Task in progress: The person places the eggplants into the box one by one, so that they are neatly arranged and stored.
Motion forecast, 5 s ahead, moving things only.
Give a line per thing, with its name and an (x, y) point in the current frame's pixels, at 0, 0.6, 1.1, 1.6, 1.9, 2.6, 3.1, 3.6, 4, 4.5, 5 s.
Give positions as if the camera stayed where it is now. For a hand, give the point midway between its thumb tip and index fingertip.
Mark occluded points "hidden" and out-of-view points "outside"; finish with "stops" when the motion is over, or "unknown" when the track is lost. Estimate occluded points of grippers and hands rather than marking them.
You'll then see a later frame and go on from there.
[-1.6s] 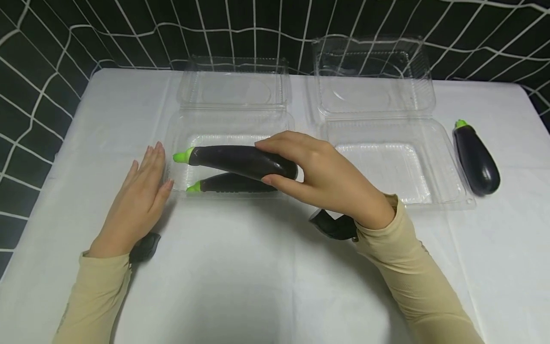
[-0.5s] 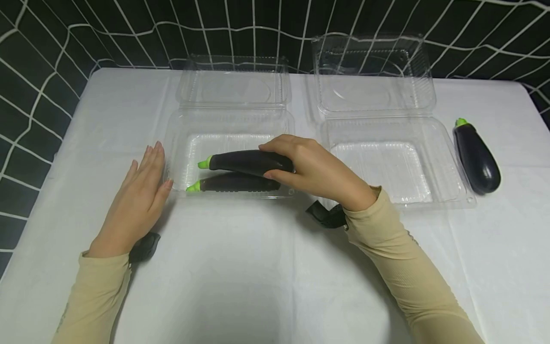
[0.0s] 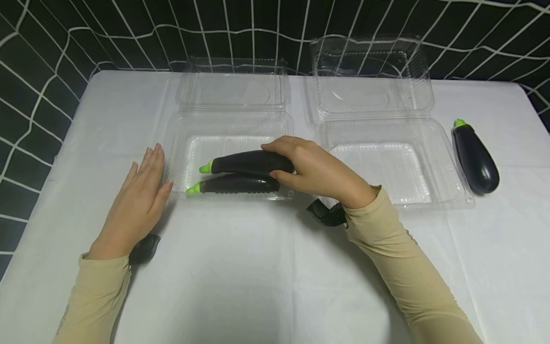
dark purple eggplant with green stem: (248, 162) (245, 159) (247, 158) (239, 151) (236, 155) (241, 166) stops
right hand: (280, 161) (277, 160) (276, 160) (278, 159) (279, 159) (300, 149) (313, 124) (304, 109) (305, 107) (303, 108) (308, 102)

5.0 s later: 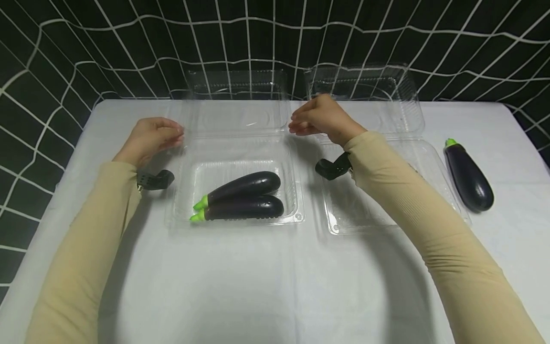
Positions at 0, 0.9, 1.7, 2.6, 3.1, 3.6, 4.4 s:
left hand: (202, 135) (200, 134) (199, 126) (193, 118) (192, 124) (190, 122) (185, 117)
right hand: (304, 123) (304, 123) (305, 125) (306, 116) (308, 109) (309, 111) (308, 99)

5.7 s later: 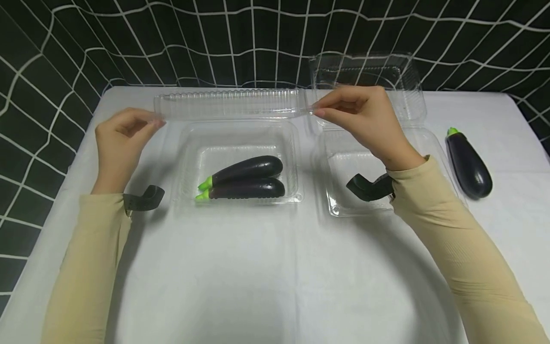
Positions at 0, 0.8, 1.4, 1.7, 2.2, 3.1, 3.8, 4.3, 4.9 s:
clear plastic clamshell box: (238, 148) (237, 155) (238, 157) (237, 158) (238, 160) (233, 158) (230, 154) stops
left hand: (184, 125) (185, 146) (191, 167) (192, 173) (196, 191) (194, 195) (192, 191) (189, 186) (258, 234)
right hand: (323, 118) (320, 148) (318, 174) (314, 182) (313, 186) (308, 187) (305, 186) (307, 186) (346, 183)

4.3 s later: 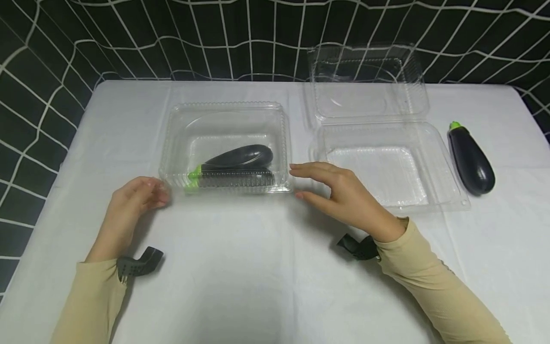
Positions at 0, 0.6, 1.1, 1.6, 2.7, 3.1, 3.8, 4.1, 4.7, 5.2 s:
dark purple eggplant with green stem: (471, 160) (471, 160) (471, 160) (471, 160) (473, 157) (472, 156) (483, 153) (492, 143) (474, 140) (438, 159)
left hand: (184, 184) (255, 232) (339, 216) (354, 189) (344, 183) unknown
right hand: (305, 183) (346, 180) (407, 172) (470, 159) (473, 160) (473, 160) (482, 159) (490, 155) (480, 154) (454, 165)

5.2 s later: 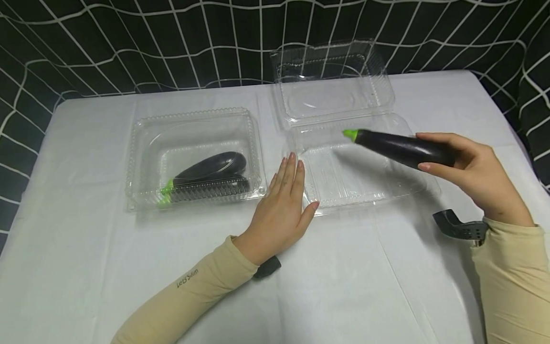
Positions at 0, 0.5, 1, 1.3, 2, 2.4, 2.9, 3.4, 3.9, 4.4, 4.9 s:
dark purple eggplant with green stem: (402, 149) (384, 173) (369, 179) (365, 179) (360, 181) (357, 181) stops
right hand: (417, 154) (401, 167) (389, 175) (385, 178) (382, 179) (382, 178) (387, 173) (409, 158) (417, 123) (402, 101) (395, 96)

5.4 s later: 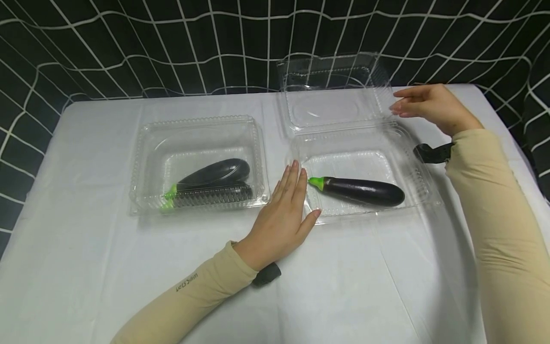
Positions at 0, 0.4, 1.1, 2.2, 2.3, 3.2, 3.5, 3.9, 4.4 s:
clear plastic clamshell box: (348, 137) (349, 134) (358, 134) (357, 138) (357, 137) (346, 143) (344, 145) (349, 153) (352, 168)
right hand: (396, 108) (398, 111) (412, 116) (417, 120) (418, 120) (406, 120) (405, 121) (406, 125) (410, 134)

